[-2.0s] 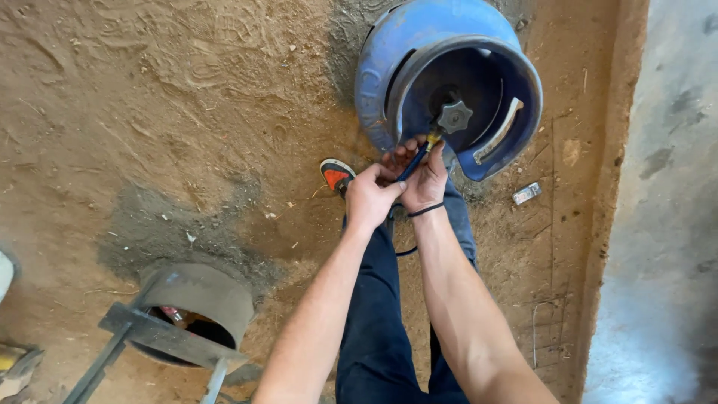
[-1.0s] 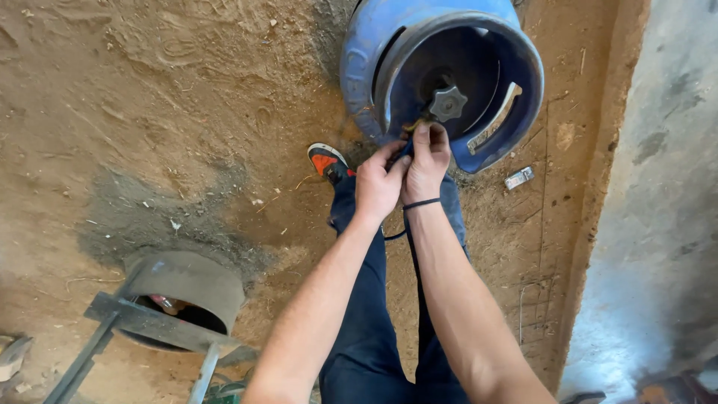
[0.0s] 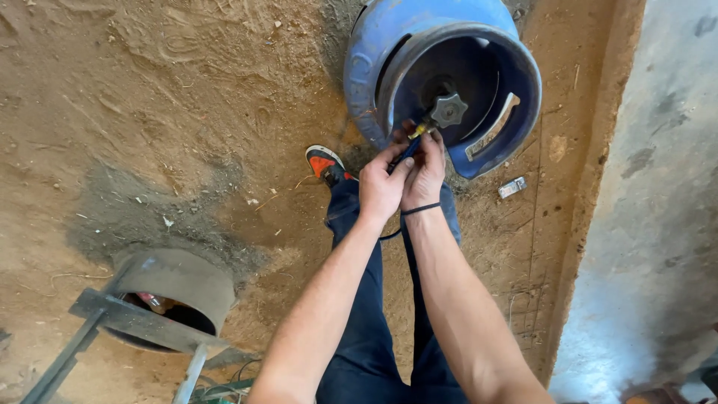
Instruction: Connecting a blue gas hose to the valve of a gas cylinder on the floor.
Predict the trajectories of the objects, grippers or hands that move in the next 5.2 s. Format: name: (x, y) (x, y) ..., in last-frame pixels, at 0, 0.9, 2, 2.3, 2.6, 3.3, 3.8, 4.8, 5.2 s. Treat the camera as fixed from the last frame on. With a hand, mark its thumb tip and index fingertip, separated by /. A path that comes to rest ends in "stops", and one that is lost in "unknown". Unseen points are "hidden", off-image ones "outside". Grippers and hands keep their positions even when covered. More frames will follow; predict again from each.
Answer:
right hand: (425, 136)/(425, 130) (421, 135)/(418, 131) (420, 127)/(423, 125) (432, 126)/(415, 121) (419, 131)/(424, 131) (421, 136)/(424, 130) (417, 129)/(428, 129) (427, 127)/(424, 123) (427, 120)/(431, 122)

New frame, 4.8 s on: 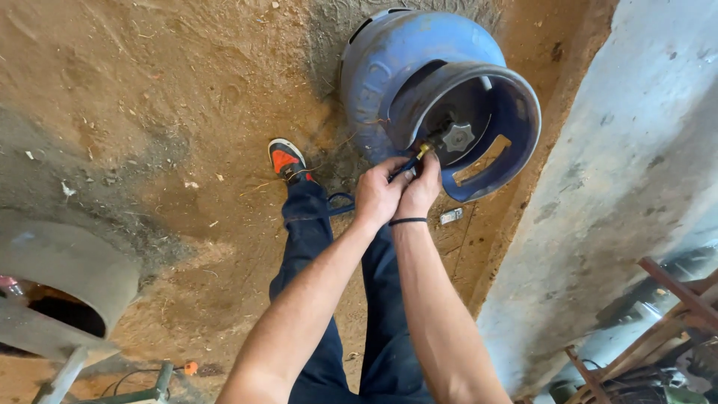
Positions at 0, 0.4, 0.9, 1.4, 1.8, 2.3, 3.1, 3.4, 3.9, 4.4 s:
left hand: (408, 173)/(411, 160) (408, 171)/(410, 160) (409, 170)/(410, 159) (409, 171)/(409, 159) (408, 171)/(409, 158) (407, 171)/(410, 158) (409, 170)/(409, 159) (408, 170)/(411, 157) (408, 172)/(411, 160) (424, 150)/(404, 153)
right hand: (428, 148)/(423, 143) (430, 141)/(430, 144) (420, 132)/(432, 146) (425, 141)/(428, 143) (428, 143)/(425, 145) (428, 141)/(428, 145) (421, 133)/(430, 136) (429, 144)/(429, 145) (426, 160)/(424, 155) (383, 190)/(378, 183)

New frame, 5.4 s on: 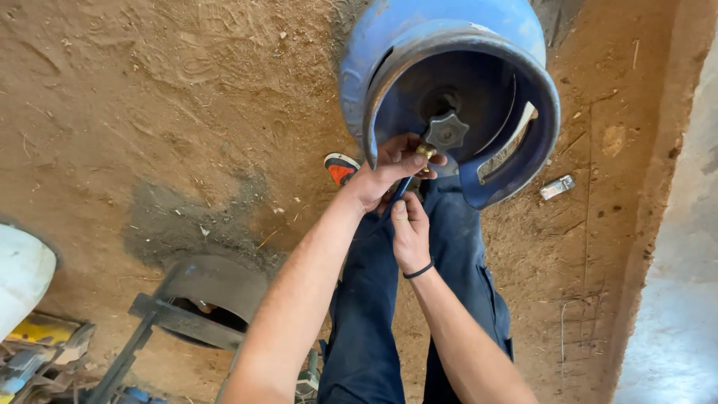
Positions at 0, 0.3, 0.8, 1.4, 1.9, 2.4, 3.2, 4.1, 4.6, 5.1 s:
blue gas hose with brass fitting: (403, 186) (413, 172) (416, 167) (408, 180) (403, 187) (415, 174) (416, 171) (409, 168) (411, 174) (407, 181)
left hand: (430, 155)/(433, 143) (432, 161)/(416, 143) (437, 153)/(418, 142) (413, 153)/(426, 147) (426, 162)/(414, 138) (429, 150)/(426, 150) (426, 156)/(426, 144) (429, 152)/(420, 133) (428, 154)/(405, 130) (431, 148)/(419, 120)

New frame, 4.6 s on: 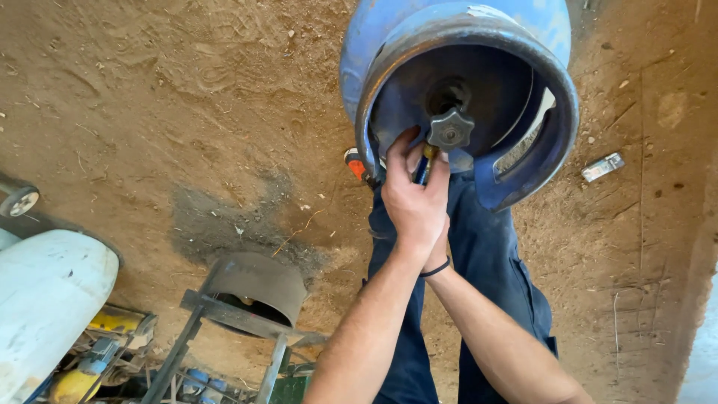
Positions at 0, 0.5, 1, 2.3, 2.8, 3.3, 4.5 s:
blue gas hose with brass fitting: (423, 171) (420, 179) (424, 165) (429, 158) stops
left hand: (437, 151)/(410, 127) (442, 142)/(429, 112) (428, 181)/(436, 170) (443, 174)/(410, 165) (444, 167)/(424, 154) (443, 163)/(428, 151) (441, 163)/(432, 146)
right hand: (413, 200)/(405, 199) (413, 195)/(402, 191) (421, 196)/(415, 199) (431, 173)/(425, 177) (422, 173)/(417, 175) (419, 176)/(414, 176) (413, 181)/(419, 186)

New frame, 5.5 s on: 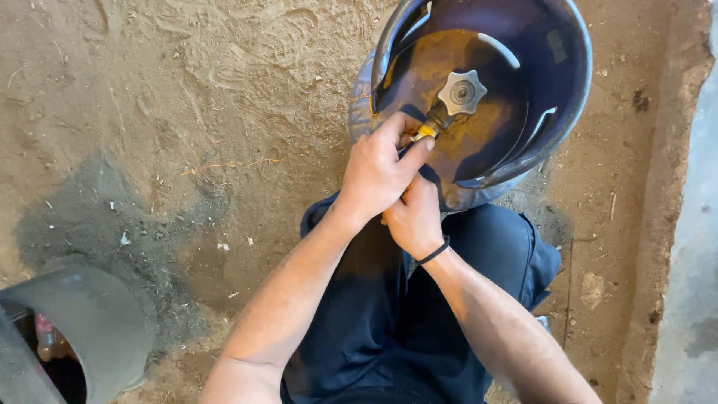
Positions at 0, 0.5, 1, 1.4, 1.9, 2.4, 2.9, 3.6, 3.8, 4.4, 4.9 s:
blue gas hose with brass fitting: (406, 147) (428, 146) (396, 144) (400, 162) (399, 161) (406, 138) (428, 140) (409, 133) (418, 142) (412, 145) (432, 139)
left hand: (432, 141)/(424, 130) (437, 144)/(419, 140) (431, 141)/(423, 123) (434, 132)/(427, 147) (432, 127)/(432, 142) (441, 145)/(415, 136) (432, 152)/(421, 122) (447, 136)/(427, 127) (439, 147)/(419, 122) (435, 146)/(413, 144) (424, 137)/(418, 126)
right hand: (390, 186)/(387, 185) (384, 179)/(384, 179) (382, 179)/(387, 181) (378, 173)/(380, 176) (379, 171)/(377, 172) (380, 177)/(381, 185) (388, 182)/(384, 193) (378, 173)/(379, 179) (386, 183)/(384, 189) (390, 184)/(385, 188) (384, 185)/(382, 192)

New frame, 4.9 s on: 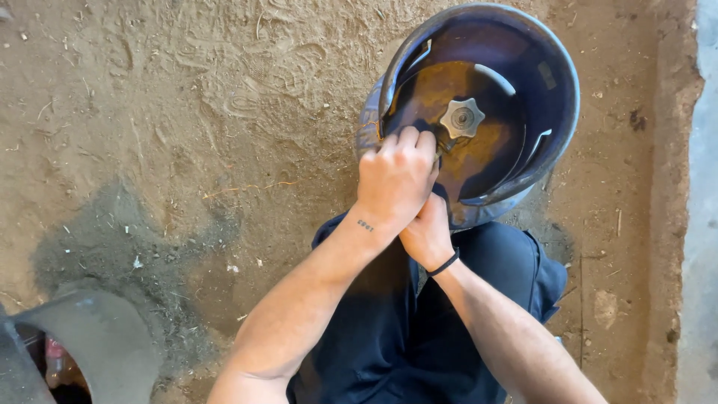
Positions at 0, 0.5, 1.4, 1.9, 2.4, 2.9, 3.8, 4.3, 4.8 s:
blue gas hose with brass fitting: (435, 164) (403, 186) (415, 170) (422, 165) (414, 172) (429, 164) (417, 171) (404, 180) (397, 189)
left hand: (428, 162)/(422, 152) (434, 155)/(432, 159) (454, 185)/(421, 142) (442, 172)/(422, 153) (438, 173)/(414, 158) (440, 169)/(416, 160) (437, 182)/(418, 141) (386, 202)/(385, 197) (382, 208)/(381, 204)
right hand: (390, 207)/(388, 214) (384, 196)/(386, 204) (390, 197)/(389, 206) (395, 204)/(392, 212) (394, 205)/(390, 215) (397, 207)/(391, 217) (396, 209)/(390, 213) (406, 219)/(401, 204) (432, 156)/(422, 148)

